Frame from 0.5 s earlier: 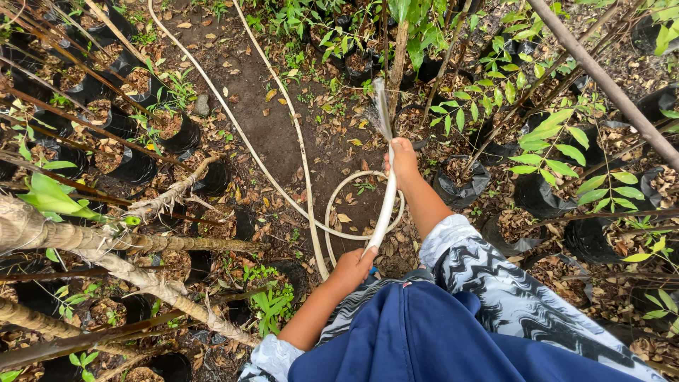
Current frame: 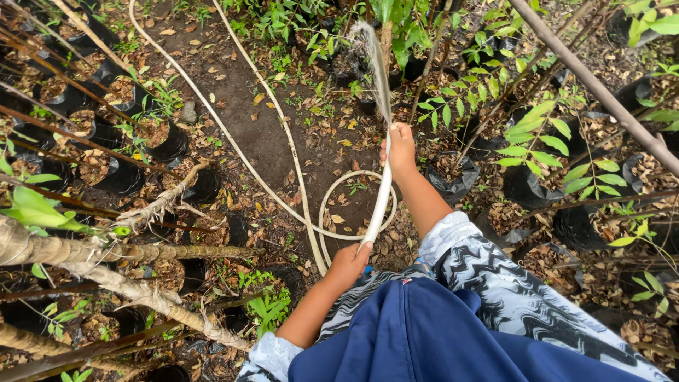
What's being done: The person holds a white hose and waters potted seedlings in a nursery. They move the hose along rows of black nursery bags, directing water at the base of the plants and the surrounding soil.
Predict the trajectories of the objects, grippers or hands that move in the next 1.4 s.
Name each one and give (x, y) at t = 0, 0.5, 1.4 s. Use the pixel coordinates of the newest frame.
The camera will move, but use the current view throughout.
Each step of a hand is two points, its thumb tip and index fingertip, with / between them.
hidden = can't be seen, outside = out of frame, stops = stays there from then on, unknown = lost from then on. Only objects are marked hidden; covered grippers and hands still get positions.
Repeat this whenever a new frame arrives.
white garden hose: (382, 199) (419, 210) (435, 206)
left hand: (369, 244)/(365, 264) (396, 245)/(385, 262) (413, 240)/(400, 258)
right hand: (393, 125)/(388, 126) (446, 146)/(442, 147) (466, 142)/(462, 142)

